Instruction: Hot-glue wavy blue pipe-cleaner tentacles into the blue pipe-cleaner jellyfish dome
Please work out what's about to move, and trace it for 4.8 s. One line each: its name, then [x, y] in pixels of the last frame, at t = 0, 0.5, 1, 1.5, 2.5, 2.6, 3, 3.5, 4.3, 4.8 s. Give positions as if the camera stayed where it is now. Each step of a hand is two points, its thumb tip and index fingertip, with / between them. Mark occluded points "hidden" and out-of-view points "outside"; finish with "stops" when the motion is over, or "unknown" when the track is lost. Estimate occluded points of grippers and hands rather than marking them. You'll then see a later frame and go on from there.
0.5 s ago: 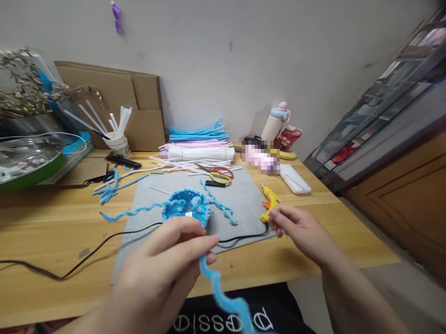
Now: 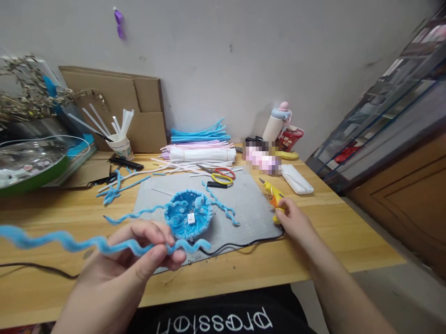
yellow hot glue gun: [275, 199] [272, 213] [263, 227] [252, 242] [254, 253] [255, 253] [254, 254] [254, 254] [254, 254] [249, 254]
wavy blue pipe-cleaner tentacle: [98, 244] [136, 268] [156, 281] [145, 253] [155, 244] [163, 245] [164, 243] [157, 243] [159, 243] [162, 243]
right hand: [271, 206]/[275, 208] [276, 226]/[263, 219] [258, 238]/[250, 233] [258, 245]/[242, 250] [262, 278]/[240, 265] [262, 278]/[240, 266] [260, 274]/[241, 268] [258, 270]/[243, 269] [256, 276]/[238, 265] [252, 275]/[235, 266]

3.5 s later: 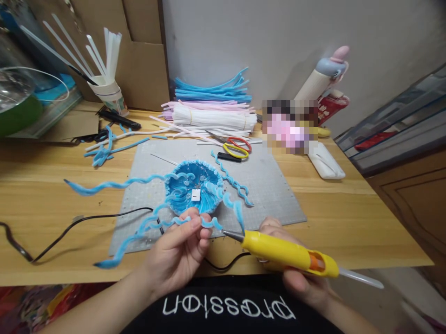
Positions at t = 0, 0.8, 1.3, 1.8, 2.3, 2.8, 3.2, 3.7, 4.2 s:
blue pipe-cleaner jellyfish dome: [194, 189] [194, 189] [194, 189] [194, 189] [194, 189] [191, 191] [190, 191] [193, 193] [193, 198]
yellow hot glue gun: [288, 254] [288, 254] [281, 253] [281, 216] [281, 198] [278, 197] stops
wavy blue pipe-cleaner tentacle: [150, 228] [152, 229] [157, 228] [145, 228] [129, 230] [116, 248] [121, 253] [128, 261] [156, 255]
left hand: [206, 220]/[195, 217] [206, 221]/[200, 224] [202, 221]/[197, 223] [204, 220]/[194, 222] [182, 215]/[172, 218] [183, 205]/[178, 210] unknown
right hand: [302, 285]/[264, 265] [297, 292]/[258, 260] [293, 291]/[254, 261] unknown

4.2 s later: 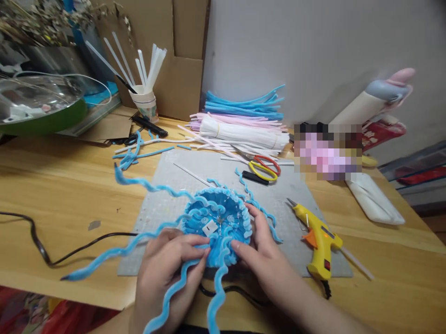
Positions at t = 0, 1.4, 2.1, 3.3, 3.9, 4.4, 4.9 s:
wavy blue pipe-cleaner tentacle: [171, 292] [176, 285] [178, 285] [192, 288] [183, 282] [170, 301] [193, 308]
left hand: [206, 254]/[208, 258] [202, 244]/[204, 249] [204, 246]/[212, 236] [206, 244]/[210, 245] [210, 253]/[213, 236] [202, 257]/[209, 236] [203, 262]/[220, 244]
right hand: [231, 239]/[240, 204] [232, 238]/[240, 207] [231, 237]/[238, 207] [231, 237]/[238, 207] [233, 233]/[238, 205] [239, 228]/[237, 206] [238, 233]/[234, 209]

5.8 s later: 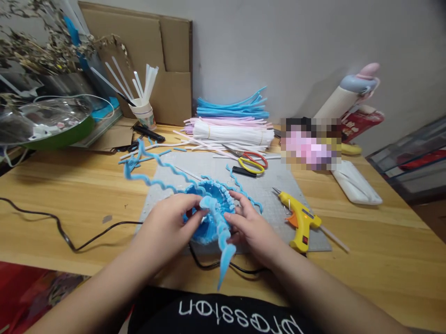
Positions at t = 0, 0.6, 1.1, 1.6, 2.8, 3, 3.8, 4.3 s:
blue pipe-cleaner jellyfish dome: [209, 211] [212, 202] [208, 201] [206, 203] [205, 205] stops
yellow hot glue gun: [301, 219] [301, 219] [297, 216] [335, 226] [234, 234] [238, 228] [243, 230] [242, 230]
wavy blue pipe-cleaner tentacle: [211, 207] [235, 180] [207, 194] [181, 208] [209, 226] [216, 222] [220, 220] [219, 220]
left hand: [203, 209]/[204, 214] [212, 201]/[216, 203] [203, 205]/[202, 214] [198, 209]/[202, 211] [193, 216]/[202, 210] [195, 218]/[203, 215] stops
right hand: [222, 213]/[226, 193] [235, 198]/[237, 183] [288, 222]/[309, 243] [325, 238]/[313, 229] [238, 247]/[234, 253] [239, 242]/[239, 248] stops

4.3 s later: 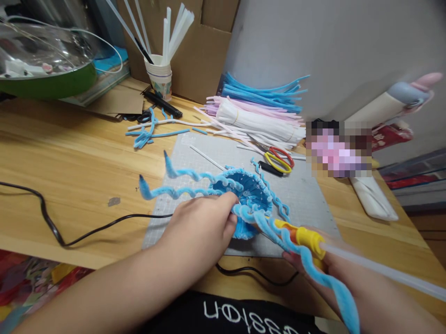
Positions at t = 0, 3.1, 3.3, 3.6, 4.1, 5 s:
yellow hot glue gun: [296, 238] [279, 191] [276, 192] [272, 194] [271, 194] [276, 195]
wavy blue pipe-cleaner tentacle: [259, 221] [248, 259] [250, 260] [251, 261] stops
left hand: [231, 212]/[234, 210] [233, 233]/[242, 235] [238, 231]/[239, 240] stops
right hand: [290, 248]/[286, 258] [283, 204]/[315, 217] unknown

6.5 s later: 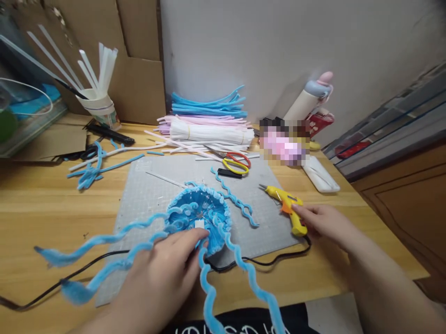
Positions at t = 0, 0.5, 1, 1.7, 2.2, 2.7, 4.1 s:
blue pipe-cleaner jellyfish dome: [198, 221] [199, 221] [200, 217] [212, 141] [193, 126] [219, 82] [251, 62]
wavy blue pipe-cleaner tentacle: [208, 289] [207, 288] [215, 286] [234, 241] [239, 219] [286, 240] hidden
left hand: [196, 248]/[208, 238] [196, 248]/[210, 236] [197, 242]/[211, 227] [179, 157]/[176, 142] [164, 147]/[165, 154] [157, 91]/[161, 74] [172, 93]/[194, 62]
right hand: [289, 204]/[304, 222] [224, 237]/[225, 209] [216, 229]/[213, 210] [243, 173]/[236, 143] [236, 191]/[213, 184] [254, 148]/[246, 166] [292, 103]/[266, 136]

